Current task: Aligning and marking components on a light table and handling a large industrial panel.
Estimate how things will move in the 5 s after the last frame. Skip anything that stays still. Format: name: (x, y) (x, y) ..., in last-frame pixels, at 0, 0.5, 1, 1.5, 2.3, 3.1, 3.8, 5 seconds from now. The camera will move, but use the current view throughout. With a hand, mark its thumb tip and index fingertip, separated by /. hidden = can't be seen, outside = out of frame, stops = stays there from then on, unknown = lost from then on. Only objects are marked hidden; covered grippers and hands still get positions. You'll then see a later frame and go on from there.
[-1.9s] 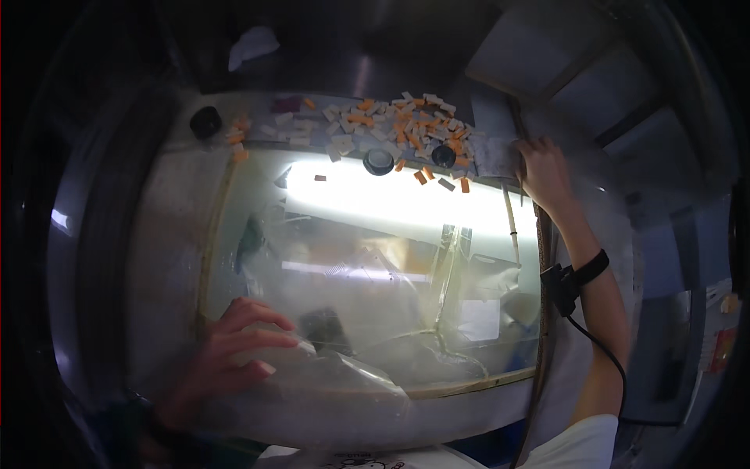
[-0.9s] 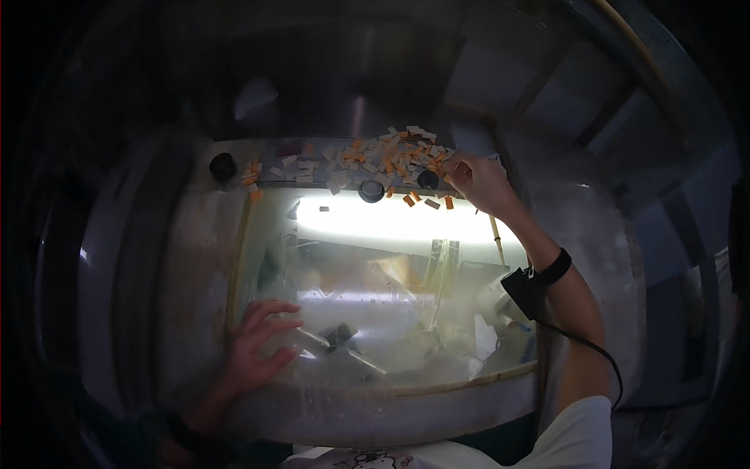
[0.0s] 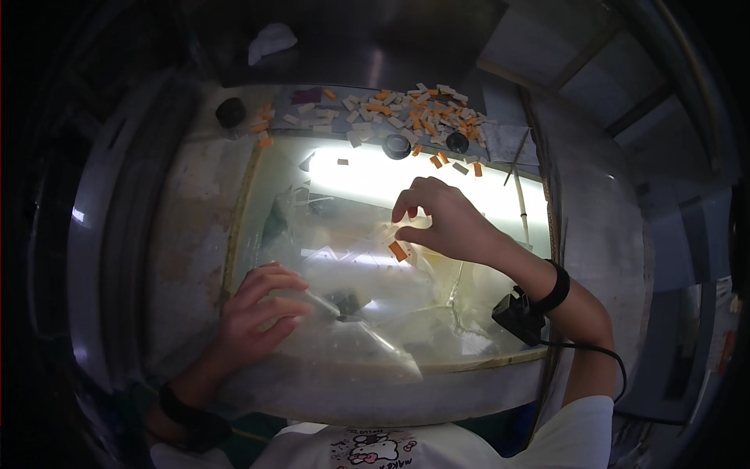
clear printed circuit film: (352, 293) (357, 289) (281, 328) (278, 303) (307, 301) (582, 368) hidden hidden
left hand: (294, 320)/(300, 312) (308, 326)/(299, 275) (179, 406)/(161, 386) (173, 383)/(182, 367) (149, 378)/(132, 352) (541, 408)/(521, 416) (265, 451)/(276, 456) (287, 457)/(301, 459)
right hand: (400, 233)/(401, 222) (465, 211)/(466, 205) (467, 252)/(468, 244) (457, 230)/(460, 221) (507, 263)/(501, 253) (630, 363)/(636, 356) (419, 433)/(411, 433) (451, 424)/(448, 425)

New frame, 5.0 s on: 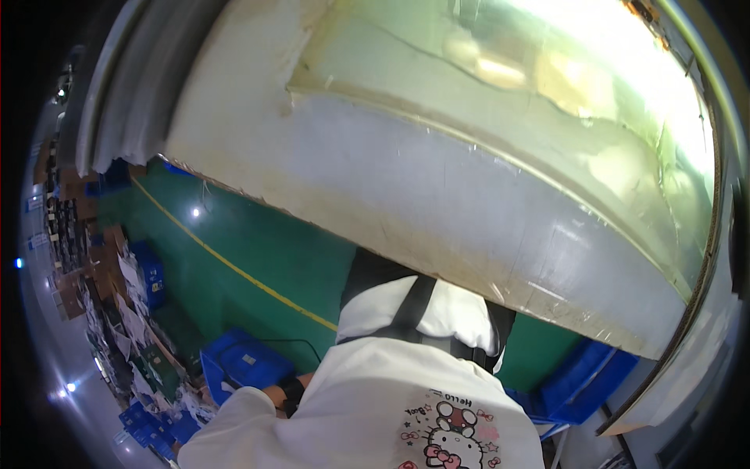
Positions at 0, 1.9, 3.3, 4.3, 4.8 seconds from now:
clear printed circuit film: hidden hidden (554, 97) (542, 78) (519, 61)

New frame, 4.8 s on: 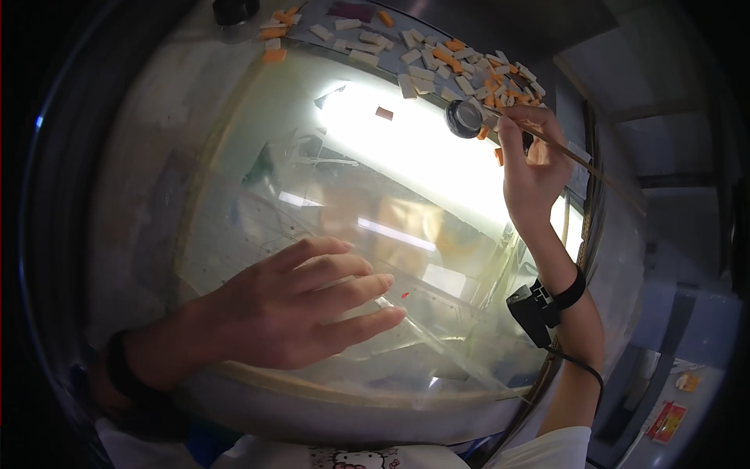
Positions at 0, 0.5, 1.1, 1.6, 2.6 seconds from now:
thin wooden brush: (560, 148) (561, 140) (558, 139) (524, 245) (488, 268)
clear printed circuit film: (352, 287) (354, 286) (351, 288) (340, 272) (324, 262)
left hand: (355, 321)/(381, 316) (353, 324)/(384, 316) (353, 325)/(384, 318) (341, 326)/(360, 314) (337, 351)/(334, 321)
right hand: (498, 120)/(500, 113) (486, 115)/(492, 115) (485, 115)/(489, 113) (421, 264)/(441, 253) (396, 259)/(447, 247)

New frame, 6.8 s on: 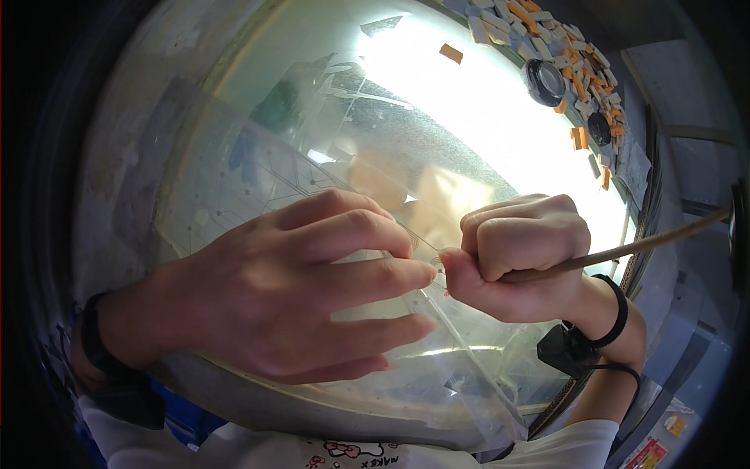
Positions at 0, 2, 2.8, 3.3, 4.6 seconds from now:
thin wooden brush: (586, 260) (585, 261) (581, 199) (662, 159) hidden
clear printed circuit film: (357, 264) (360, 262) (389, 289) (399, 380) (336, 338)
left hand: (383, 357)/(414, 328) (383, 358)/(413, 324) (378, 332)/(425, 322) (395, 330)/(433, 314) (414, 325)/(447, 308)
right hand: (442, 253)/(517, 277) (436, 258)/(514, 279) (460, 252)/(517, 260) (654, 174)/(657, 152) outside

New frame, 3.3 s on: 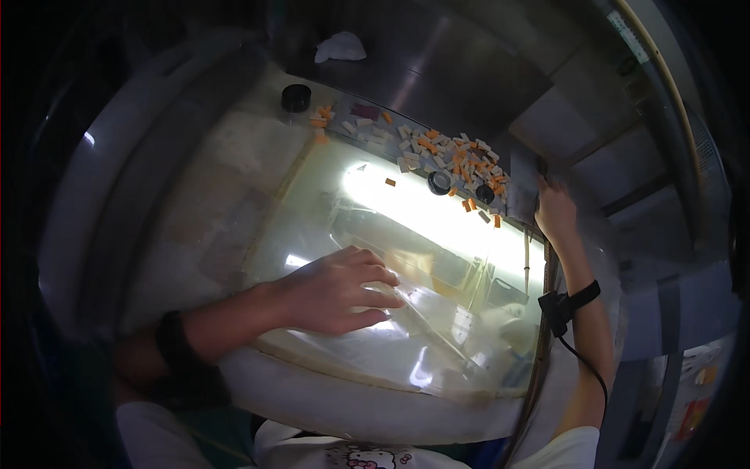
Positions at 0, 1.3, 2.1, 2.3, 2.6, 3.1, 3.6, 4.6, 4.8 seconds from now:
thin wooden brush: (543, 188) hidden (530, 211) stops
clear printed circuit film: (387, 299) (354, 276) (381, 290) (378, 289) (381, 290) (393, 323) (425, 294) (584, 434) (576, 445)
small orange foam block: hidden (338, 117) (399, 283) (395, 283) (388, 285) (584, 429) stops
left hand: (382, 318)/(400, 305) (392, 318)/(408, 305) (372, 309)/(396, 302) (374, 310)/(399, 302) (377, 312)/(401, 299) (378, 313)/(396, 277) (302, 216)/(321, 180) (536, 411)/(540, 392) (528, 422)/(534, 397)
right hand: (543, 200)/(541, 185) (352, 115)/(352, 113) (412, 277)/(417, 276) (407, 278)/(415, 278) (404, 278)/(407, 277) (484, 370)/(504, 333) (505, 368)/(533, 345) (584, 426)/(598, 418) (589, 432)/(600, 431)

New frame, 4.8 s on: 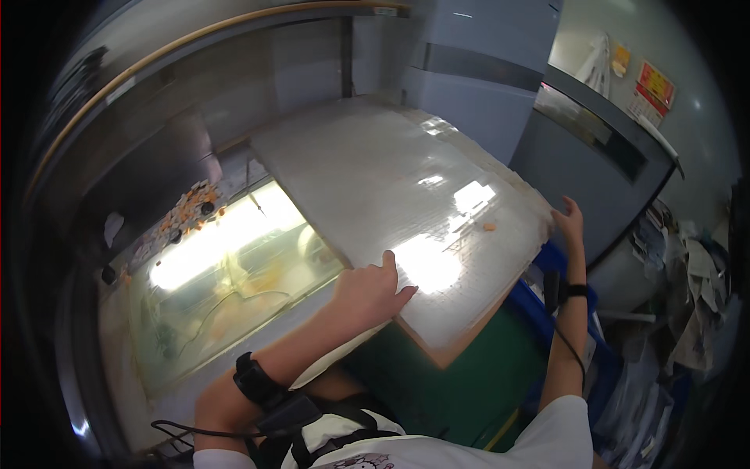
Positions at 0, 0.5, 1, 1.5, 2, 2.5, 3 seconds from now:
large board stacked with film sheets: (404, 205) (404, 191) (400, 188) (412, 196) (402, 216) (427, 209) (398, 204)
left hand: (407, 290)/(385, 269) (307, 208)/(297, 189) (297, 202)/(280, 193) (287, 198)/(272, 191) (270, 204)/(254, 192) (275, 202)/(261, 187) (260, 175)/(260, 177)
right hand: (552, 211)/(563, 197) (536, 261)/(514, 249) (535, 267)/(518, 258) (535, 260)/(513, 249) (518, 265)/(500, 256) (541, 287)/(521, 276) (533, 307)/(542, 283)

